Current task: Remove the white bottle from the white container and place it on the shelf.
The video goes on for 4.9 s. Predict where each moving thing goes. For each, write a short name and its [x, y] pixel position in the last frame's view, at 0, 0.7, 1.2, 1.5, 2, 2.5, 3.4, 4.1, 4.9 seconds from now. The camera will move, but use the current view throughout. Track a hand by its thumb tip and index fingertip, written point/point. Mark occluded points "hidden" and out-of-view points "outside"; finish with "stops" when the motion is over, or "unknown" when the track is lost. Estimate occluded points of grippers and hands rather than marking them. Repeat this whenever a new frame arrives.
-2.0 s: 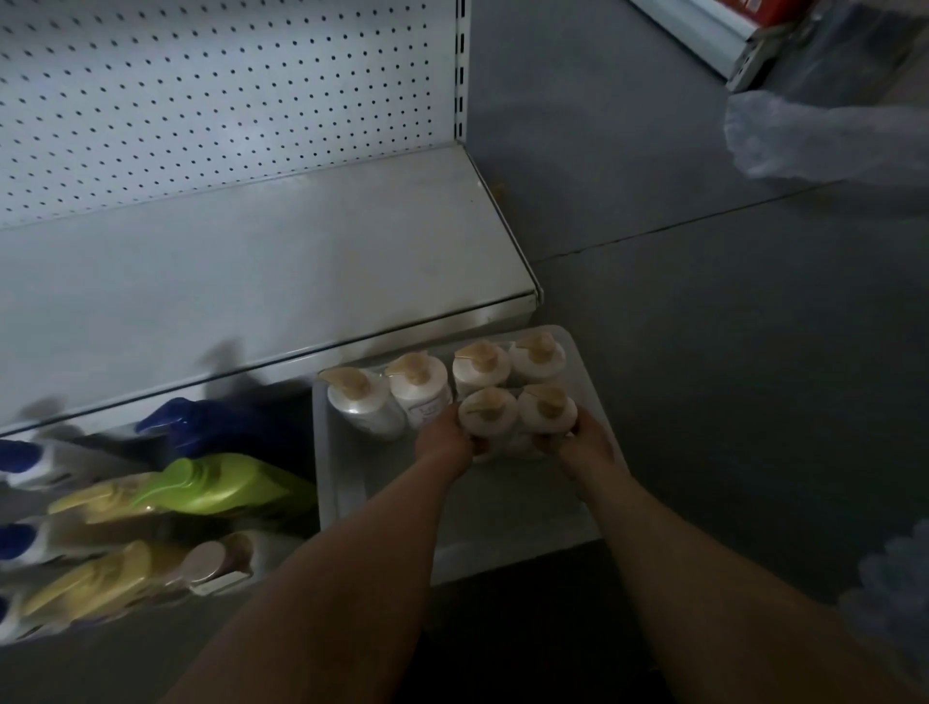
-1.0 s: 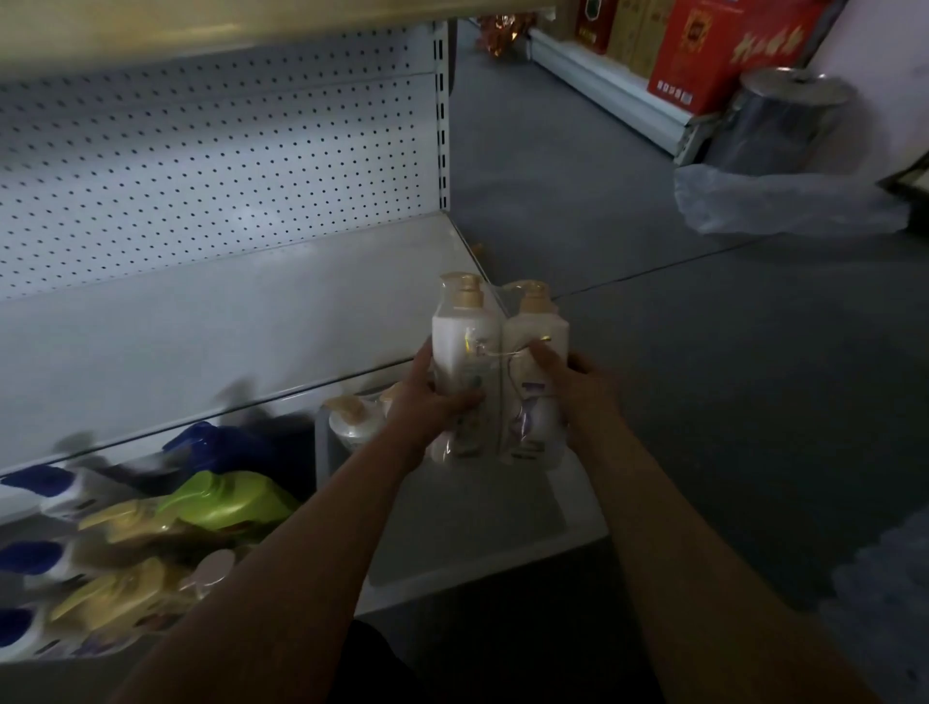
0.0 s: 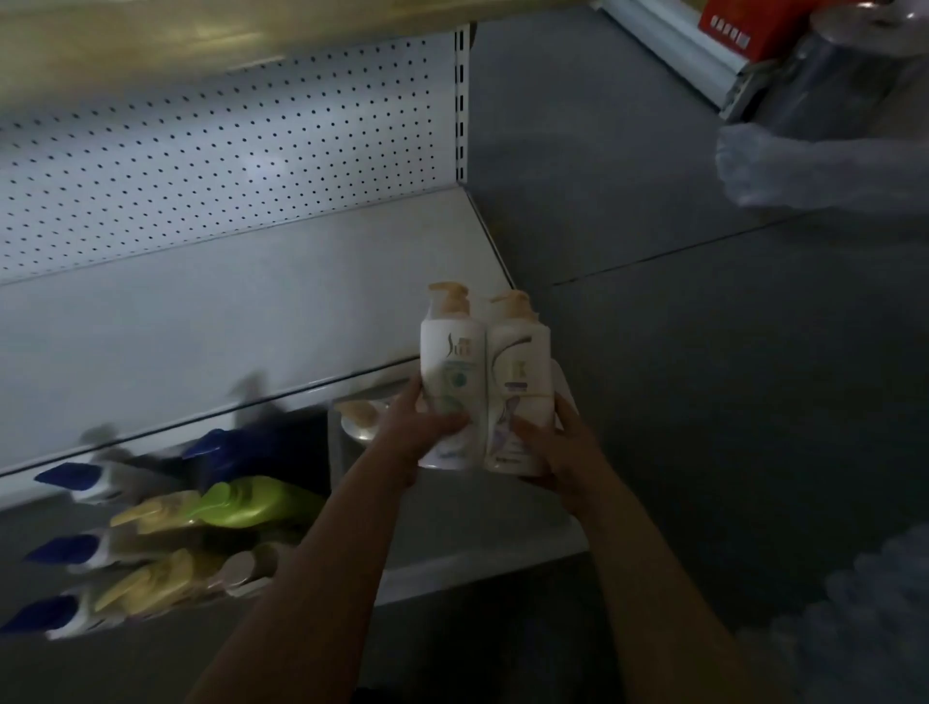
twin pack of white pump bottles: [486, 386] outside hidden hidden hidden hidden hidden hidden hidden
left hand: [477, 416]/[444, 377] [383, 151]/[337, 65] unknown
right hand: [509, 416]/[525, 387] [594, 176]/[614, 134] unknown

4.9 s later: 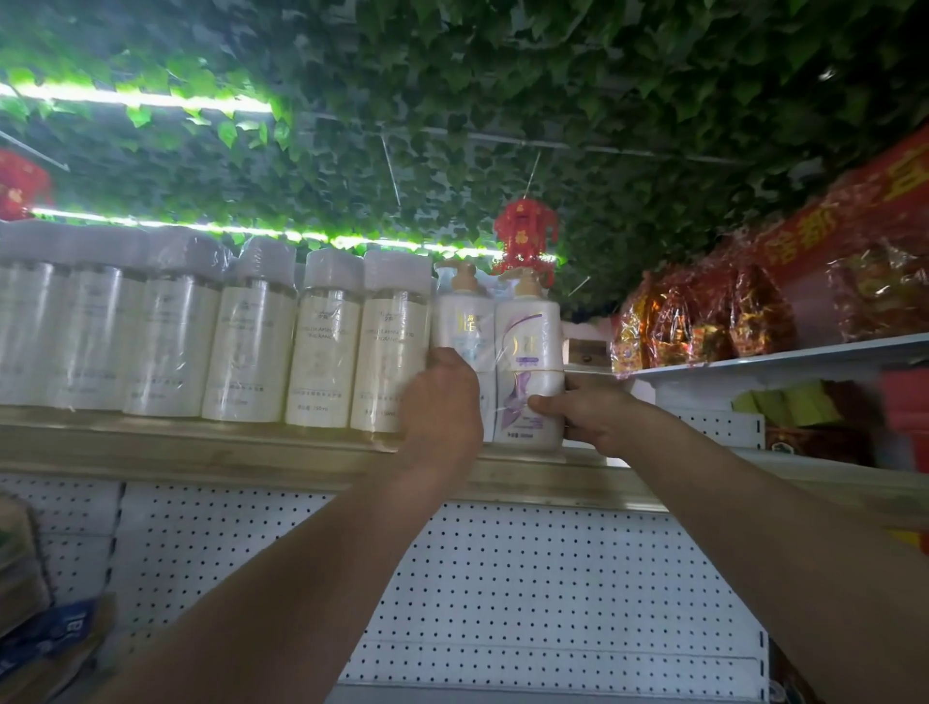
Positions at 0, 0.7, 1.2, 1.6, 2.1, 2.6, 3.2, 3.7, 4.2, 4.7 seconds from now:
left hand: [453, 409]/[428, 358] [501, 395]/[460, 372] [731, 488]/[625, 464] outside outside outside outside unknown
right hand: [525, 407]/[532, 394] [561, 386]/[592, 386] [772, 497]/[769, 489] outside outside outside unknown

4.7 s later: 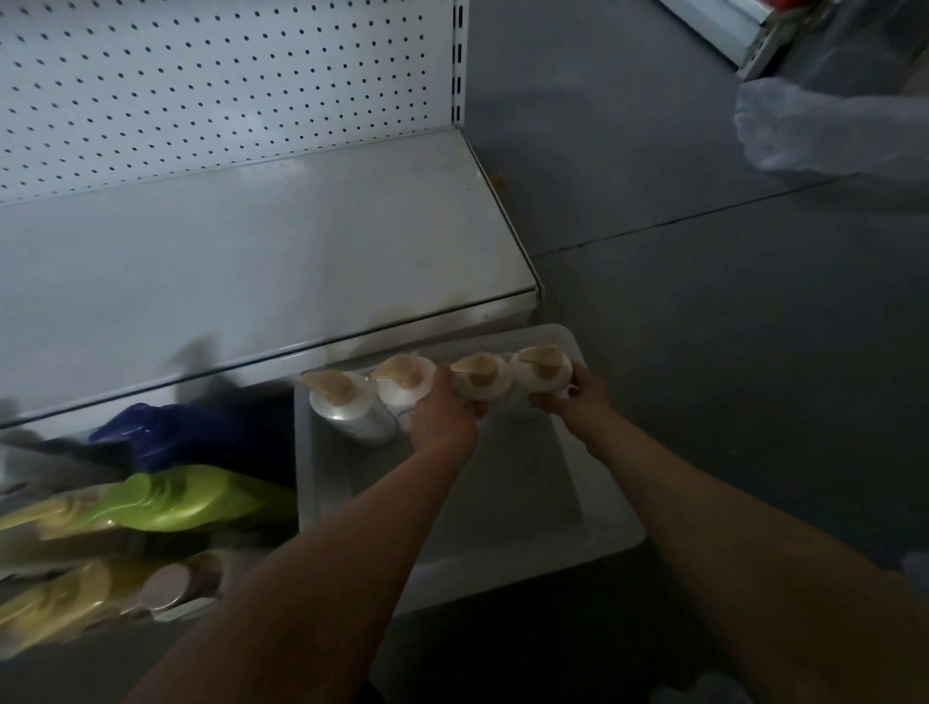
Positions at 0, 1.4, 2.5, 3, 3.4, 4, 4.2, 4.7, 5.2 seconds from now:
twin pack of white pump bottles: [509, 385] [532, 377] hidden hidden hidden hidden hidden hidden hidden
right hand: [534, 404]/[548, 366] [572, 406]/[579, 376] unknown

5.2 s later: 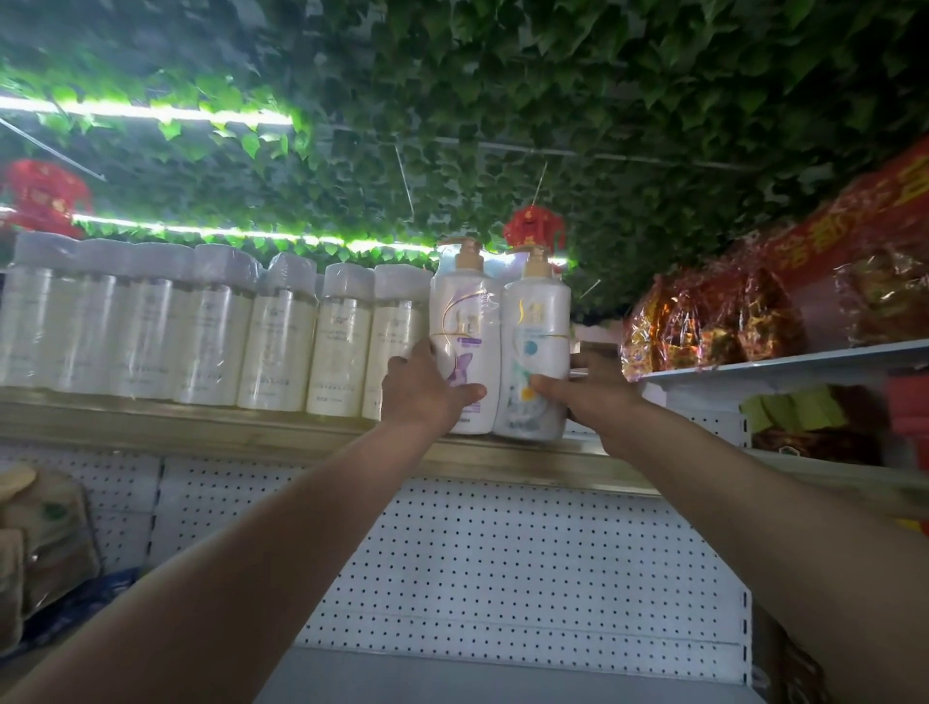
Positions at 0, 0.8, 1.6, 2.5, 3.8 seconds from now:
twin pack of white pump bottles: [499, 350] [495, 353] [495, 361] [495, 365] [528, 369]
left hand: [488, 386]/[434, 347] [477, 398]/[438, 373] [480, 401]/[441, 355] [463, 404]/[437, 353] [611, 490]/[559, 492]
right hand: [524, 381]/[553, 366] [519, 401]/[547, 363] [519, 410]/[543, 372] [511, 410]/[542, 378] [694, 499]/[705, 482]

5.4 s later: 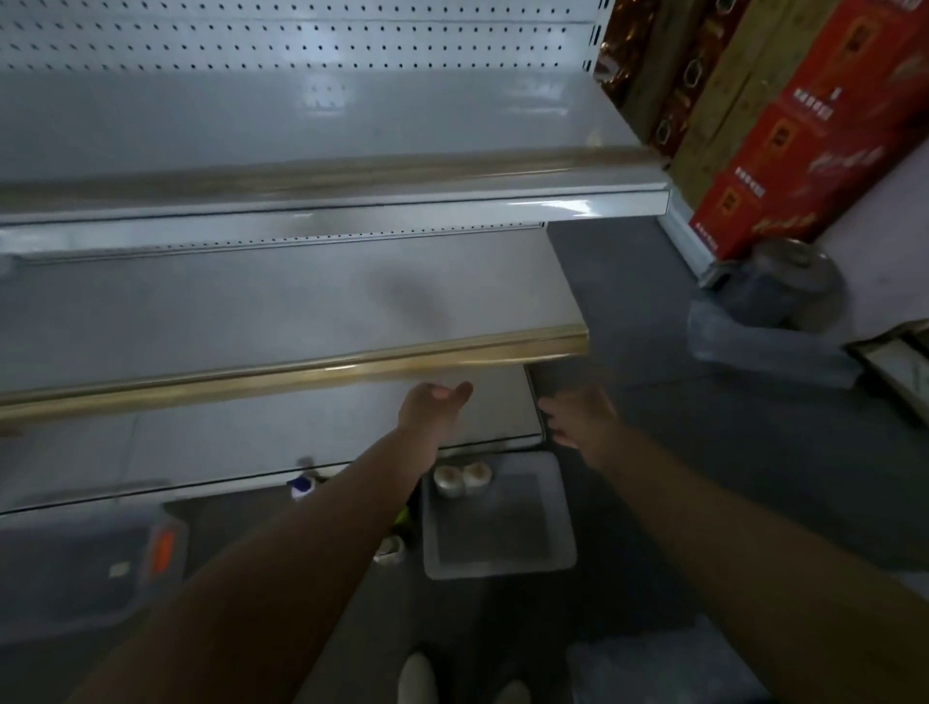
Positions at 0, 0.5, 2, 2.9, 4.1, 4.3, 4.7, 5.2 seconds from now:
twin pack of white pump bottles: [463, 479] [463, 479] [462, 479] [467, 450] outside hidden hidden hidden
left hand: [470, 379]/[461, 401] [462, 436]/[460, 450] [455, 493]/[438, 473] [454, 471]/[430, 442] outside unknown
right hand: [540, 403]/[548, 407] [512, 450]/[516, 455] [471, 492]/[482, 467] [483, 472]/[495, 439] outside unknown

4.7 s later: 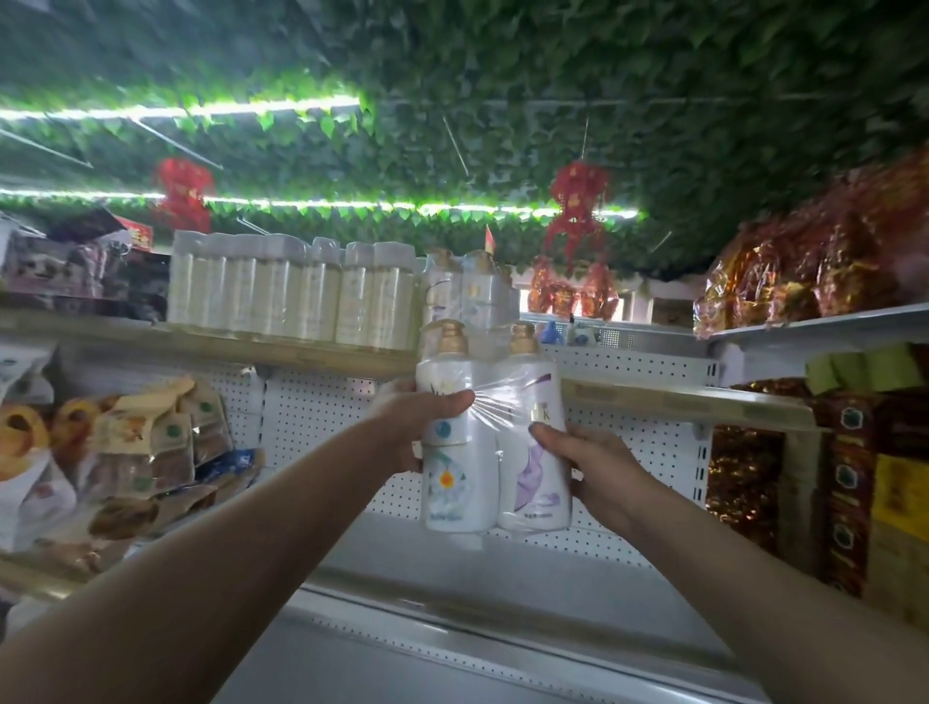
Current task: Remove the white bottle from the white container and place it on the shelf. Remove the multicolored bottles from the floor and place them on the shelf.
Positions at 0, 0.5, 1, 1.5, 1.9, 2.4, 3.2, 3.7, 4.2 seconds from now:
twin pack of white pump bottles: [493, 435] [460, 339] [441, 300] [449, 298] stops
left hand: [477, 405]/[459, 399] [442, 374]/[422, 337] [427, 327]/[403, 311] [435, 323]/[413, 304] [437, 331]/[412, 312] [436, 333]/[410, 317] [433, 337]/[405, 326] [404, 358]/[383, 344] [387, 427]/[368, 435]
right hand: [533, 433]/[527, 435] [485, 335]/[487, 344] [458, 309]/[466, 296] [464, 310]/[472, 300] [467, 325]/[476, 312] [461, 332]/[476, 316] [457, 334]/[475, 323] [453, 344]/[484, 333] [425, 429]/[455, 419]

